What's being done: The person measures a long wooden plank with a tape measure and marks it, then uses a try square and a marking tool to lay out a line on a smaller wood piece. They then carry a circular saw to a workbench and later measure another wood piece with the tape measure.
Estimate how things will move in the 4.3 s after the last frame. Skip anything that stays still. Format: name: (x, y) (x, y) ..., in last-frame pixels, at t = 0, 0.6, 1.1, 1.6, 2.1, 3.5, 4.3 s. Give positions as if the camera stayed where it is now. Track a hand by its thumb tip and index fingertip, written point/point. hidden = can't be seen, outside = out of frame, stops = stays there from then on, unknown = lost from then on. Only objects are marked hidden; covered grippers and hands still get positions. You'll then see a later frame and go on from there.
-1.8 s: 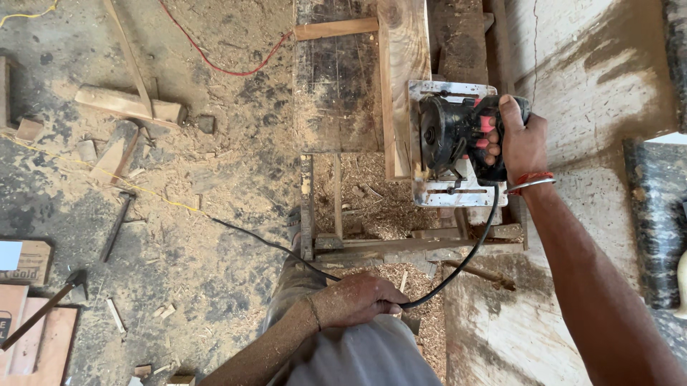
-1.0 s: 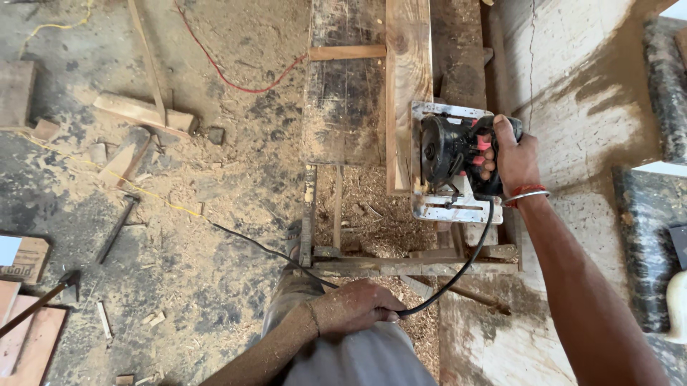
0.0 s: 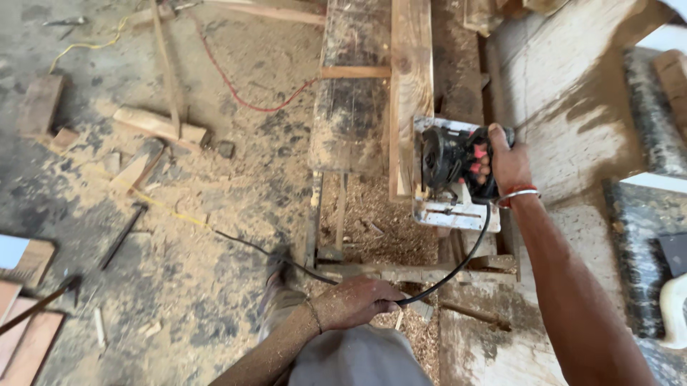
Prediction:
black and red circular saw: (456, 167) (504, 193) (499, 198) (386, 153) (350, 64) (371, 1) (366, 2)
left hand: (396, 309)/(397, 303) (363, 300)/(380, 290) (327, 304)/(336, 297) (217, 228)/(220, 232) (248, 148)/(253, 152) outside/(326, 18) (404, 80)/(402, 99)
right hand: (494, 125)/(486, 149) (547, 142)/(542, 158) (556, 159)/(546, 169) (432, 126)/(424, 128) (398, 64)/(394, 61) (376, 113)/(368, 119) (558, 135)/(547, 141)

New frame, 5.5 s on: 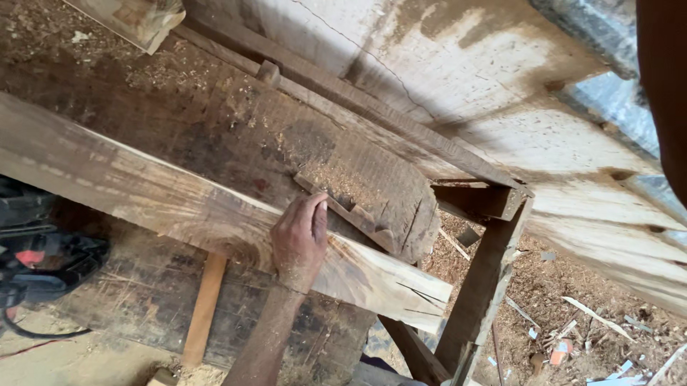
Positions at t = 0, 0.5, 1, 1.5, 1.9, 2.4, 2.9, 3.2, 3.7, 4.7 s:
white and blue tape measure: hidden hidden (443, 322) (464, 348) (413, 302) (371, 298) (365, 316) (374, 317) (376, 324) (381, 321)
left hand: (323, 205)/(322, 194) (360, 217)/(362, 185) (446, 331)/(440, 310) (471, 352)/(458, 322) (434, 306)/(418, 286) (369, 295)/(367, 297) (370, 308)/(365, 306) (379, 309)/(373, 310) (378, 315)/(372, 314) (381, 306)/(373, 305)

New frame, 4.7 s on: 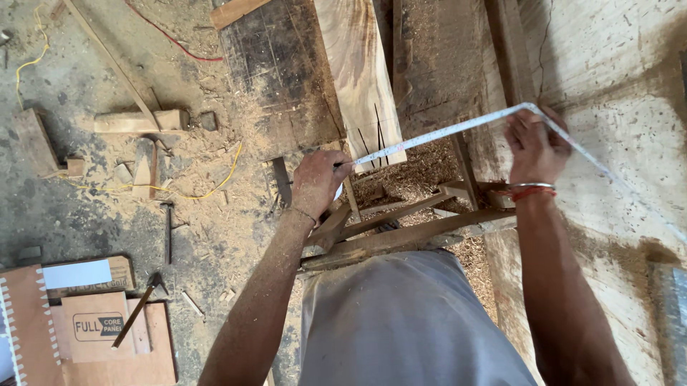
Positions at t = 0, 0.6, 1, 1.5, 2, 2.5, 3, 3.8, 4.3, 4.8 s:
right hand: (529, 112)/(538, 107) (420, 139)/(419, 141) (481, 117)/(478, 123) (416, 142)/(415, 140) stops

